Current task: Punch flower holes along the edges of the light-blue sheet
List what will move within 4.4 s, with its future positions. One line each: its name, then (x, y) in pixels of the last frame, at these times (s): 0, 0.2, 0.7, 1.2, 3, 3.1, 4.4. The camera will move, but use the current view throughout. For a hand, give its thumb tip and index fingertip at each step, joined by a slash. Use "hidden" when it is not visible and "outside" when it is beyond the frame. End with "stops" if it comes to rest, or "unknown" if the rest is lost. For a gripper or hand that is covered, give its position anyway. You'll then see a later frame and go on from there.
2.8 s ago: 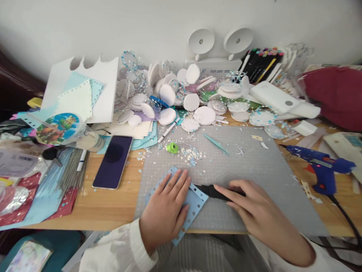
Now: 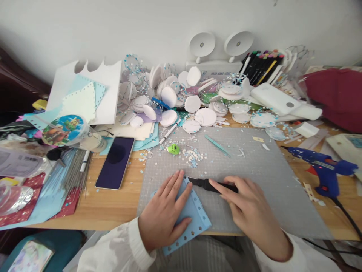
light-blue paper sheet with punched edges: (187, 214) (187, 213) (187, 216) (185, 214) (174, 229) (173, 232) (187, 210)
black craft knife: (215, 186) (215, 184) (211, 181) (220, 185) (263, 166) stops
green flower hole punch: (174, 150) (174, 150) (174, 150) (174, 150) (174, 150) (174, 150) (211, 145)
narrow light-blue punched paper strip: (199, 206) (200, 205) (188, 208) (179, 218) hidden hidden hidden
left hand: (191, 220)/(194, 186) (190, 219)/(193, 186) (183, 221)/(192, 186) (188, 217)/(192, 190) unknown
right hand: (233, 195)/(211, 182) (232, 192)/(209, 180) (228, 190)/(207, 176) (239, 193)/(219, 182) (200, 222)/(191, 206) (199, 222)/(190, 207) (212, 141)/(201, 146)

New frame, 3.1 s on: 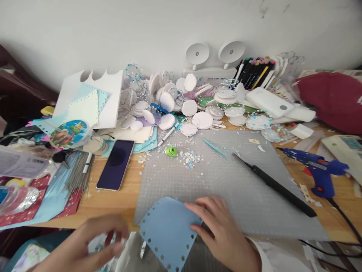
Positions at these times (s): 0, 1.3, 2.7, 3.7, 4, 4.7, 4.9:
light-blue paper sheet with punched edges: (170, 231) (182, 209) (182, 211) (182, 204) (181, 202) stops
green flower hole punch: (171, 152) (205, 146) (201, 158) (202, 159) (202, 155) (188, 165) (201, 154)
right hand: (195, 221)/(186, 207) (206, 143)/(196, 147) (204, 154)/(196, 162) (209, 149)/(194, 166) (210, 141)/(200, 168) (190, 164)/(185, 168) (199, 152)/(197, 159)

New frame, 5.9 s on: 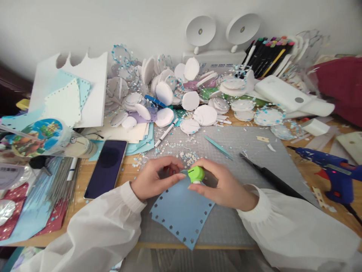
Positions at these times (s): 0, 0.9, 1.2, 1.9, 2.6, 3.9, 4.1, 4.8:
light-blue paper sheet with punched edges: (183, 209) (183, 209) (182, 207) (184, 209) (182, 222) (185, 207) (188, 203) (191, 203)
green flower hole punch: (196, 175) (194, 178) (193, 176) (194, 178) (189, 190) (195, 174) (194, 176) (188, 183)
left hand: (185, 175)/(182, 173) (184, 176)/(184, 178) (184, 175)/(184, 177) (185, 179)/(187, 181) (195, 209)/(177, 196) (183, 177)/(181, 186) (190, 183)/(190, 176) (186, 192)/(194, 177)
right hand: (190, 188)/(193, 177) (187, 190)/(188, 176) (186, 189)/(185, 171) (187, 187)/(188, 177) (186, 196)/(187, 191) (188, 185)/(188, 172) (187, 186)/(186, 171) (216, 147)/(216, 146)

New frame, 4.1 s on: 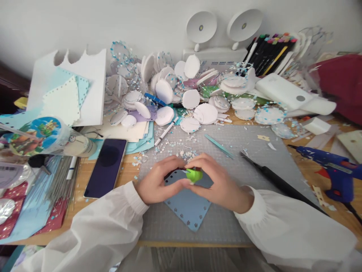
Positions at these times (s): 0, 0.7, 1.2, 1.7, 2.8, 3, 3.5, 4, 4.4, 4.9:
light-blue paper sheet with punched edges: (188, 202) (192, 202) (189, 203) (190, 205) (190, 211) (190, 212) (188, 216) (187, 201) (184, 201) (183, 196)
green flower hole punch: (194, 175) (188, 182) (187, 182) (187, 184) (191, 189) (191, 191) (191, 195) (186, 177) (187, 172) (195, 172)
teal tweezers: (218, 146) (214, 144) (219, 152) (210, 162) (202, 164) (201, 166) (218, 145) (223, 135) (226, 145) (226, 145)
left hand: (190, 182)/(190, 175) (186, 191)/(194, 176) (184, 190)/(190, 177) (187, 192)/(191, 178) (192, 197)/(196, 182) (190, 198)/(196, 184) (190, 202)/(196, 189) (188, 187)/(189, 175) (189, 176)/(188, 172) (178, 171)/(177, 180)
right hand: (187, 185)/(186, 170) (216, 146)/(217, 145) (215, 157)/(213, 150) (205, 167)/(203, 165) (200, 161)/(200, 164) (200, 160)/(201, 165) (215, 145)/(215, 145) (222, 143)/(218, 142) (191, 186)/(189, 161) (193, 184)/(191, 170)

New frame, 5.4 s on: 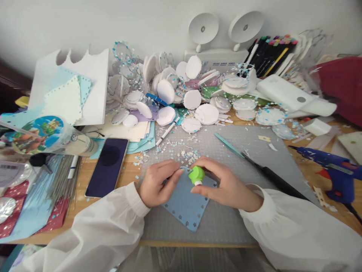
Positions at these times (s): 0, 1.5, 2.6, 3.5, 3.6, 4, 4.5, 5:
light-blue paper sheet with punched edges: (187, 198) (183, 215) (183, 218) (195, 195) (196, 197) (195, 199) (194, 203) (193, 206)
green flower hole punch: (196, 175) (193, 185) (192, 189) (191, 182) (191, 184) (191, 183) (201, 181) (198, 179)
teal tweezers: (228, 145) (228, 145) (228, 145) (228, 145) (225, 142) (232, 134) (214, 156) (207, 165)
left hand: (182, 172)/(181, 181) (202, 207)/(184, 188) (200, 207)/(181, 194) (193, 190)/(190, 178) (191, 191)/(191, 178) (189, 189)/(192, 177) (192, 192)/(192, 178) (198, 202)/(191, 176)
right hand: (191, 189)/(192, 174) (189, 193)/(189, 188) (187, 198)/(188, 190) (214, 152)/(214, 142) (222, 144)/(223, 140) (228, 139)/(231, 135) (213, 157)/(215, 153) (204, 169)/(206, 166)

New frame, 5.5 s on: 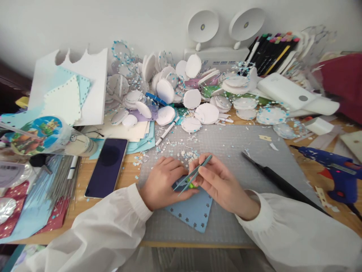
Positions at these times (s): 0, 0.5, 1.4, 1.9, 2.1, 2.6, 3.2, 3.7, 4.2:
green flower hole punch: (191, 183) (189, 187) (190, 190) (191, 190) (191, 190) (191, 195) stops
teal tweezers: (197, 170) (216, 162) (209, 163) (205, 165) (204, 167) (212, 160) (208, 170) (211, 170) (215, 170)
left hand: (199, 193)/(190, 178) (191, 191)/(190, 181) (192, 193)/(188, 185) (192, 195)/(189, 184) (192, 196)/(189, 185) (194, 202)/(191, 190) stops
right hand: (201, 168)/(202, 165) (213, 166)/(220, 160) (204, 165)/(210, 162) (202, 164)/(208, 161) (202, 164)/(206, 161) (212, 157)/(215, 154) (206, 173)/(209, 165) (198, 182)/(198, 180) (198, 181)/(202, 183)

